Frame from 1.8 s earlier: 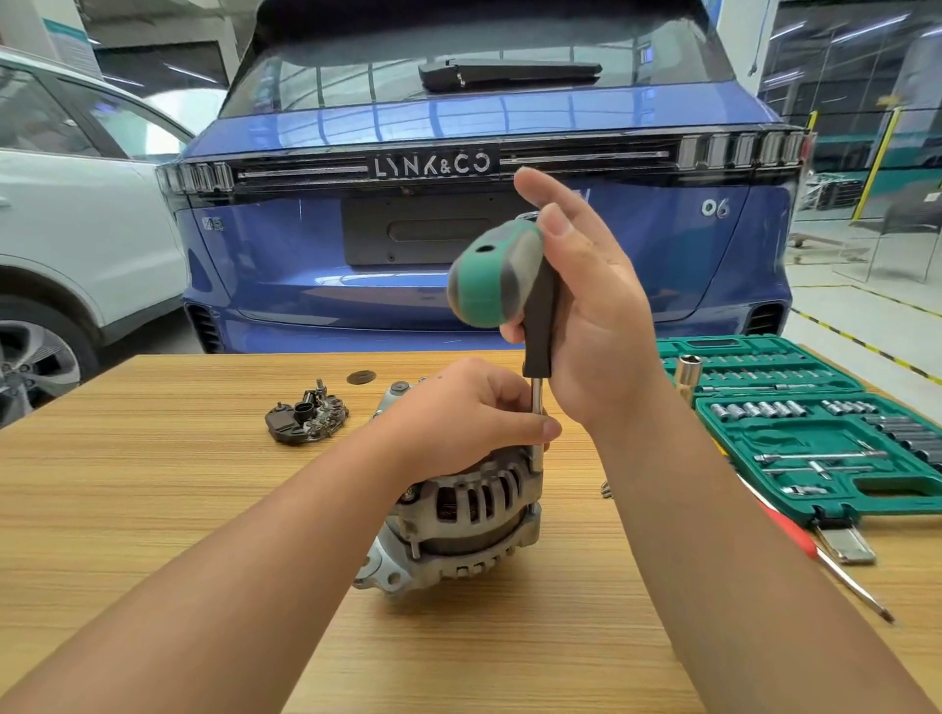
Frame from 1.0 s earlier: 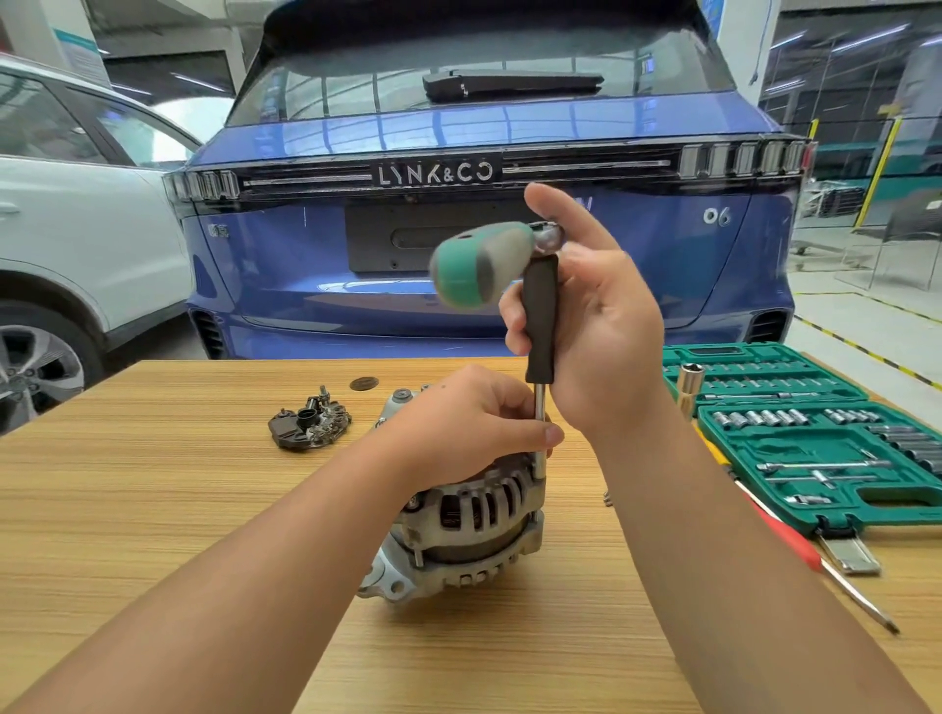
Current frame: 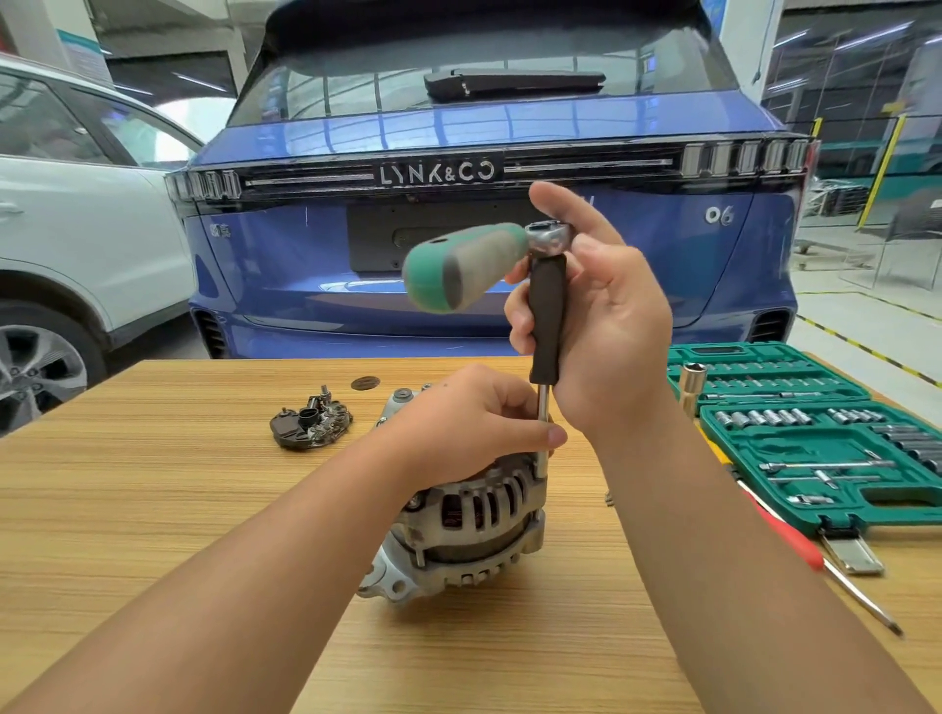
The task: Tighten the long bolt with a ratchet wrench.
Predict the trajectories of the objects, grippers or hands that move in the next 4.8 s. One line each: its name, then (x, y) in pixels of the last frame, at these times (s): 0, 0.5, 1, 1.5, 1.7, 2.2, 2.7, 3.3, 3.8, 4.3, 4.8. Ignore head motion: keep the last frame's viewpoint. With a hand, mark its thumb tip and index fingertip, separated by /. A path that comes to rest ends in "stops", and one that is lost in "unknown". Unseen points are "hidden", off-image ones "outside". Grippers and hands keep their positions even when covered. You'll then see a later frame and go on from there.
ratchet wrench with green-grey handle and black socket extension: (543, 274) (566, 293) (551, 278) (547, 280) (544, 276) (552, 276) (549, 276) (572, 291) (560, 290) (551, 274) (566, 292)
right hand: (563, 246)/(519, 195) (521, 239)/(526, 246) (564, 258)/(517, 200) (559, 216)/(506, 216) (521, 222)/(512, 233) (526, 261)/(532, 209) (587, 210)/(510, 192) (515, 247)/(513, 254) (528, 263)/(535, 243) (575, 226)/(514, 194) (518, 243)/(527, 272)

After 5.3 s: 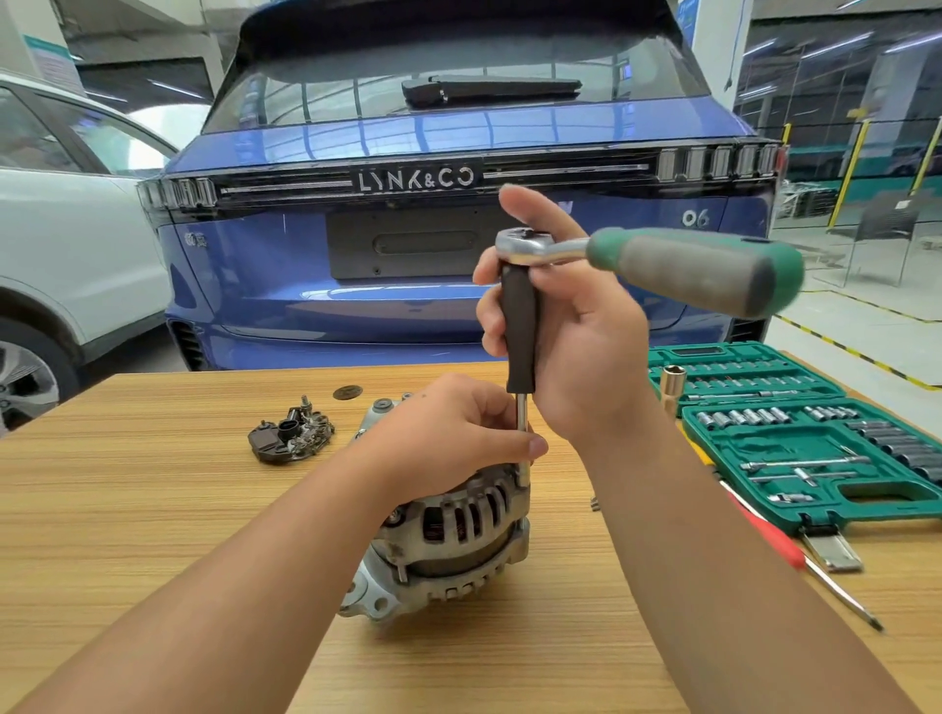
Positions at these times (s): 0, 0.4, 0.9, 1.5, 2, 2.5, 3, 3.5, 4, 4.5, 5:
ratchet wrench with green-grey handle and black socket extension: (524, 281) (521, 285) (539, 275) (523, 278) (524, 284) (550, 300) (527, 281) (521, 280) (530, 289) (528, 283) (546, 299)
right hand: (520, 271)/(487, 207) (550, 223)/(476, 220) (490, 239)/(496, 259) (482, 270)/(492, 216) (533, 242)/(483, 209) (496, 248)/(507, 265) (538, 268)/(490, 212) (554, 218)/(486, 208) (483, 265)/(488, 222) (530, 238)/(494, 209) (501, 256)/(496, 233)

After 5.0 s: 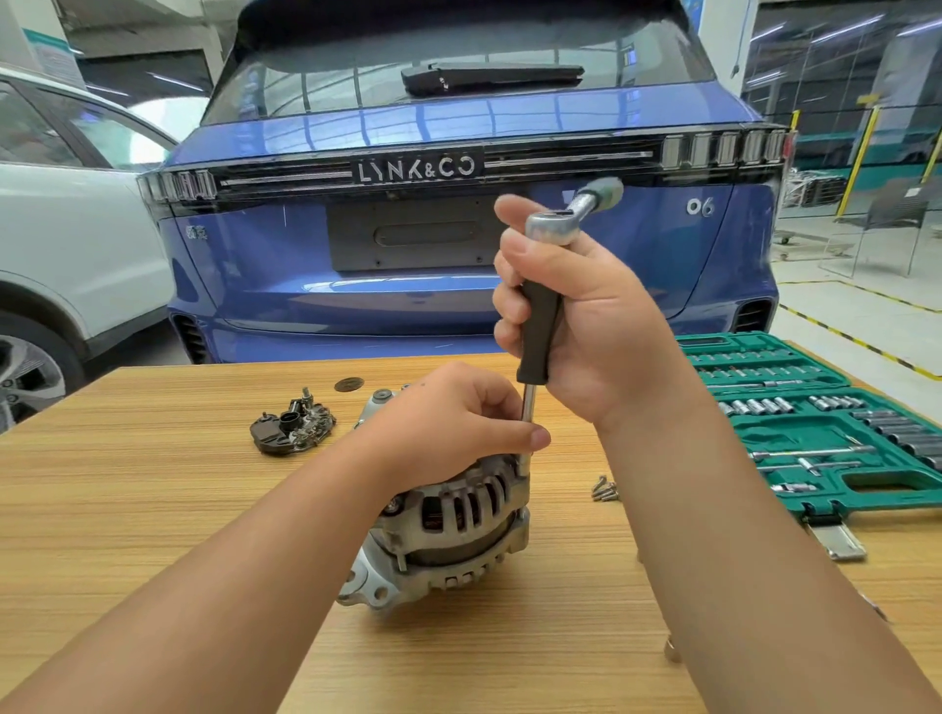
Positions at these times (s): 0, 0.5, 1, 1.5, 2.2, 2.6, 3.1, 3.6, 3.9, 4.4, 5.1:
ratchet wrench with green-grey handle and black socket extension: (545, 286) (536, 265) (544, 260) (559, 254) (517, 348) (498, 302) (453, 261) (471, 259) (480, 266) (450, 277) (496, 263)
silver car alternator: (437, 506) (438, 507) (437, 504) (436, 502) (436, 509) (437, 514) (433, 512) (433, 513) (433, 514) (406, 534) (414, 526)
left hand: (548, 435)/(516, 442) (552, 436)/(521, 439) (546, 398)/(537, 417) (484, 344)/(493, 399) (442, 390)/(446, 412) (425, 388)/(425, 439) (425, 389)/(434, 439) (424, 389)/(429, 443) (426, 388)/(434, 441) (457, 448)/(502, 441) (539, 431)/(530, 460)
right hand: (498, 242)/(493, 218) (496, 221)/(500, 195) (510, 210)/(506, 180) (541, 185)/(521, 177) (516, 287)/(470, 317) (490, 223)/(437, 266) (453, 183)/(398, 227) (473, 183)/(422, 230) (481, 197)/(432, 235) (426, 226)/(397, 188) (439, 205)/(431, 223)

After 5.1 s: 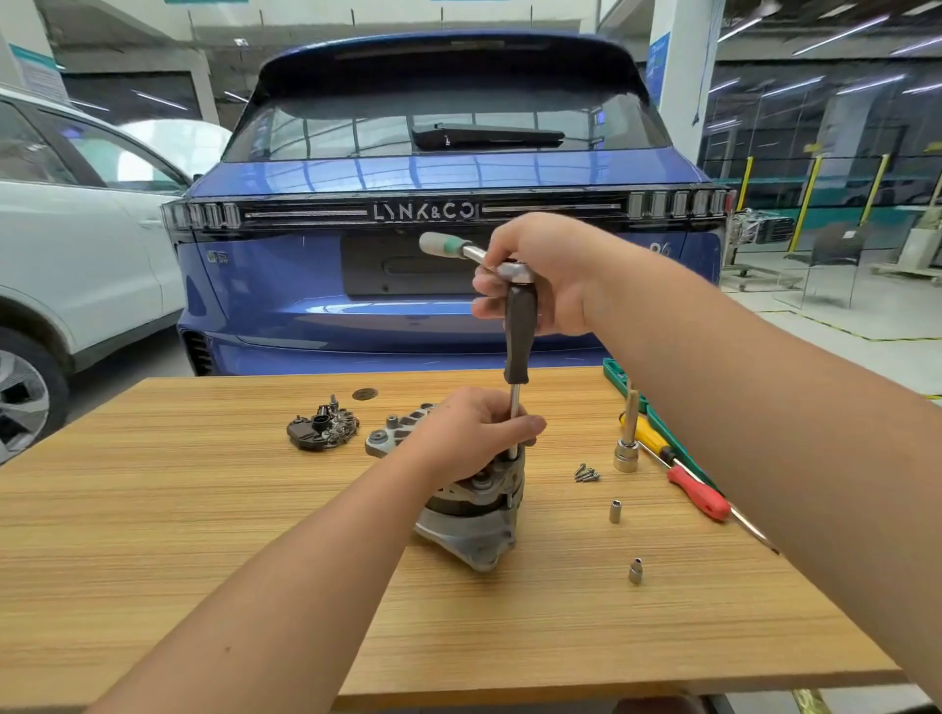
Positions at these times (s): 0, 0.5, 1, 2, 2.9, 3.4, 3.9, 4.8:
ratchet wrench with green-grey handle and black socket extension: (518, 302) (529, 301) (513, 290) (518, 302) (529, 290) (545, 288) (536, 289) (532, 291)
silver car alternator: (455, 483) (463, 484) (456, 483) (470, 479) (473, 476) (471, 480) stops
right hand: (484, 265)/(475, 274) (521, 249)/(522, 244) (491, 258)/(472, 240) (514, 293)/(486, 264) (517, 247)/(520, 249) (540, 262)/(550, 251) (543, 255)/(515, 232) (534, 252)/(538, 262)

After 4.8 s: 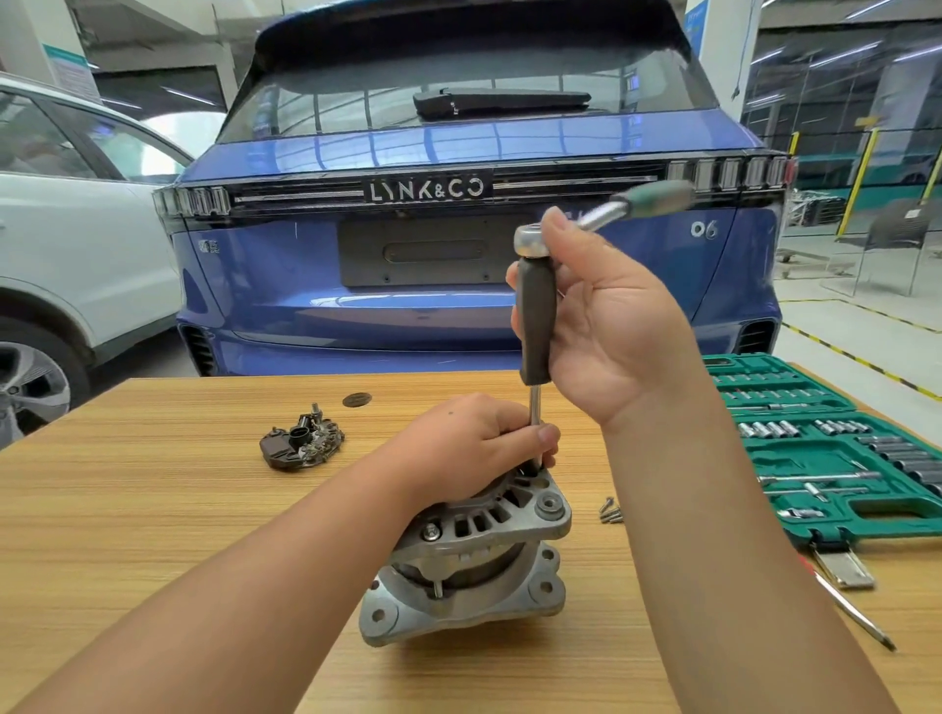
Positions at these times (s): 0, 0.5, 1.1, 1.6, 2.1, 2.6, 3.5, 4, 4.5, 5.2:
left hand: (550, 427)/(548, 464) (551, 428)/(547, 464) (553, 437)/(529, 475) (553, 437)/(544, 465) (553, 434)/(544, 467) (556, 437)/(542, 470) (557, 426)/(540, 459) (558, 426)/(551, 460) (556, 434)/(517, 470) (552, 431)/(511, 467)
right hand: (540, 220)/(547, 236) (565, 225)/(513, 202) (502, 240)/(543, 206) (543, 228)/(494, 243) (521, 270)/(501, 215) (539, 225)/(542, 210) (530, 244)/(565, 221) (520, 234)/(539, 199) (505, 231)/(529, 227) (563, 216)/(520, 231)

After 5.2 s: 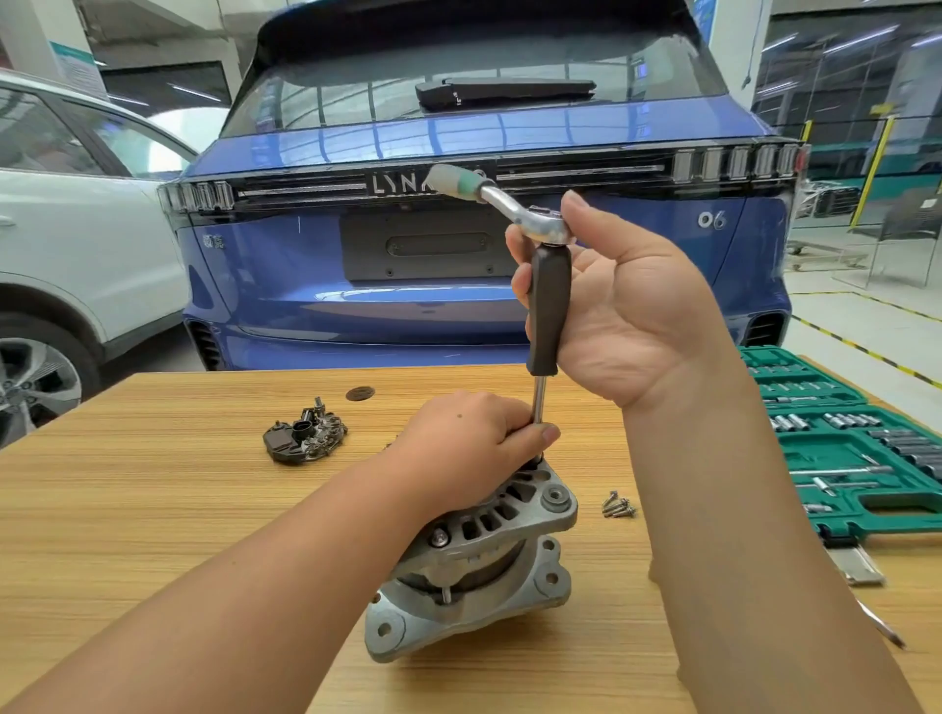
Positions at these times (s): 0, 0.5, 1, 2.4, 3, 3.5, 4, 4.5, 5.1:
ratchet wrench with green-grey handle and black socket extension: (549, 268) (538, 277) (502, 280) (526, 272) (540, 271) (528, 284) (520, 277) (560, 271) (539, 275)
silver car alternator: (467, 543) (457, 562) (457, 561) (446, 556) (457, 563) stops
left hand: (552, 423)/(510, 459) (541, 433)/(510, 465) (538, 431)/(534, 462) (433, 354)/(478, 386) (549, 437)/(524, 487) (545, 439)/(534, 475) (541, 438)/(531, 473) (545, 446)/(515, 478) (547, 443)/(524, 474)
right hand: (561, 202)/(518, 219) (541, 216)/(532, 226) (503, 275)/(449, 209) (494, 244)/(483, 213) (495, 231)/(521, 214) (542, 215)/(505, 228) (523, 253)/(477, 202) (514, 228)/(550, 211) (528, 225)/(545, 211)

